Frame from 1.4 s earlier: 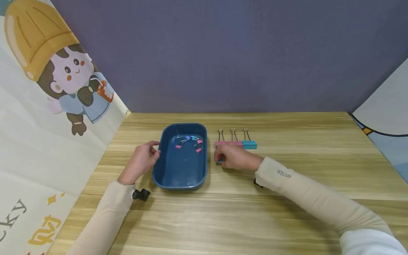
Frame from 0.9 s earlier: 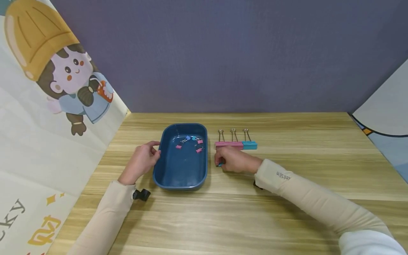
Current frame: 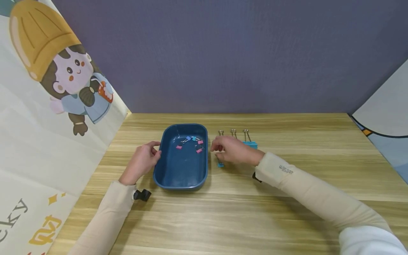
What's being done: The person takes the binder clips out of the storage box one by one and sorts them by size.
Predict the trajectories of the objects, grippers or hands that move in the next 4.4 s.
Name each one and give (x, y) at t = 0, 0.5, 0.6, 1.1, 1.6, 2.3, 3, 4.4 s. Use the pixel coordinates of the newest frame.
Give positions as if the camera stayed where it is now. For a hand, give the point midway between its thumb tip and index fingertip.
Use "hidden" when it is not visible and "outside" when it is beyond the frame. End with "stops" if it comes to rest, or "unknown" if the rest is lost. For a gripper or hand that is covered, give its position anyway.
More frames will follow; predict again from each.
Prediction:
right hand: (216, 153) (207, 144) (206, 144) (197, 144) (191, 146) (196, 146) (197, 148) (196, 145)

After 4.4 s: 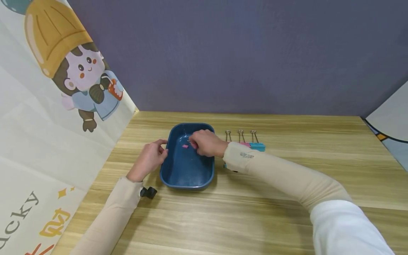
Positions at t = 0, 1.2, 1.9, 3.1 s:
right hand: (201, 148) (223, 141) (243, 159) (232, 167)

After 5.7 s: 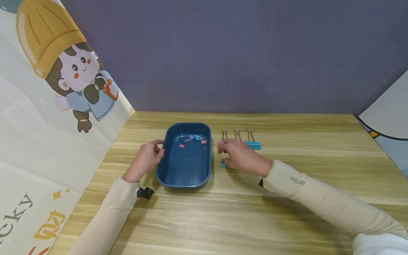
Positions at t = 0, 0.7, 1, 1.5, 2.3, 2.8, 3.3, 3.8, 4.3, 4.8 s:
right hand: (223, 158) (210, 147) (199, 147) (189, 149) (181, 146) (179, 146) (180, 147) (182, 150) (187, 153) (189, 150)

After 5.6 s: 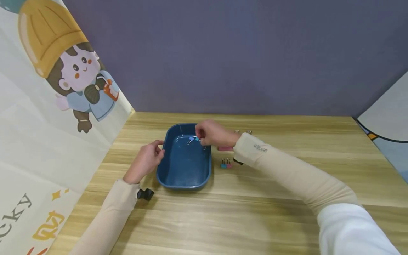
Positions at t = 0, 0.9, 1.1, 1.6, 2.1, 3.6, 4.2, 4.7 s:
small pink binder clip: hidden (227, 136) (229, 142) (235, 162) stops
right hand: (203, 141) (227, 136) (232, 142) (239, 163) (239, 169) (221, 151) (209, 146) (198, 140)

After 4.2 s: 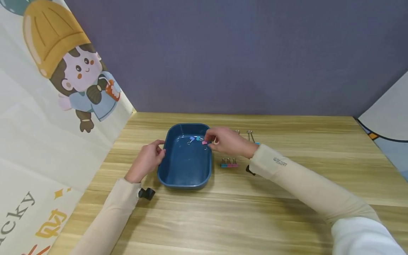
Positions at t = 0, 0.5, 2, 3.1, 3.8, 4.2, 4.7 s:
small blue binder clip: (192, 139) (192, 139) (192, 139) (189, 140) (191, 133) (195, 130) (204, 129)
right hand: (209, 145) (198, 139) (191, 139) (191, 141) (191, 136) (196, 132) (206, 132)

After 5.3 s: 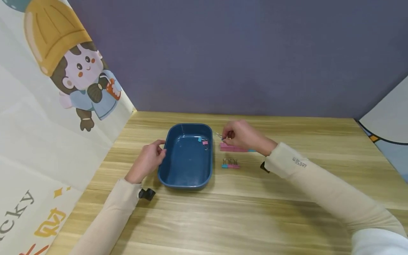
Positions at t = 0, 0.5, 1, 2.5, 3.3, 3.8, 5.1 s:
small blue binder clip: (223, 137) (235, 148) (245, 161) (240, 166) stops
right hand: (226, 141) (237, 152) (248, 165) (243, 166) (226, 148) (211, 142) (198, 140)

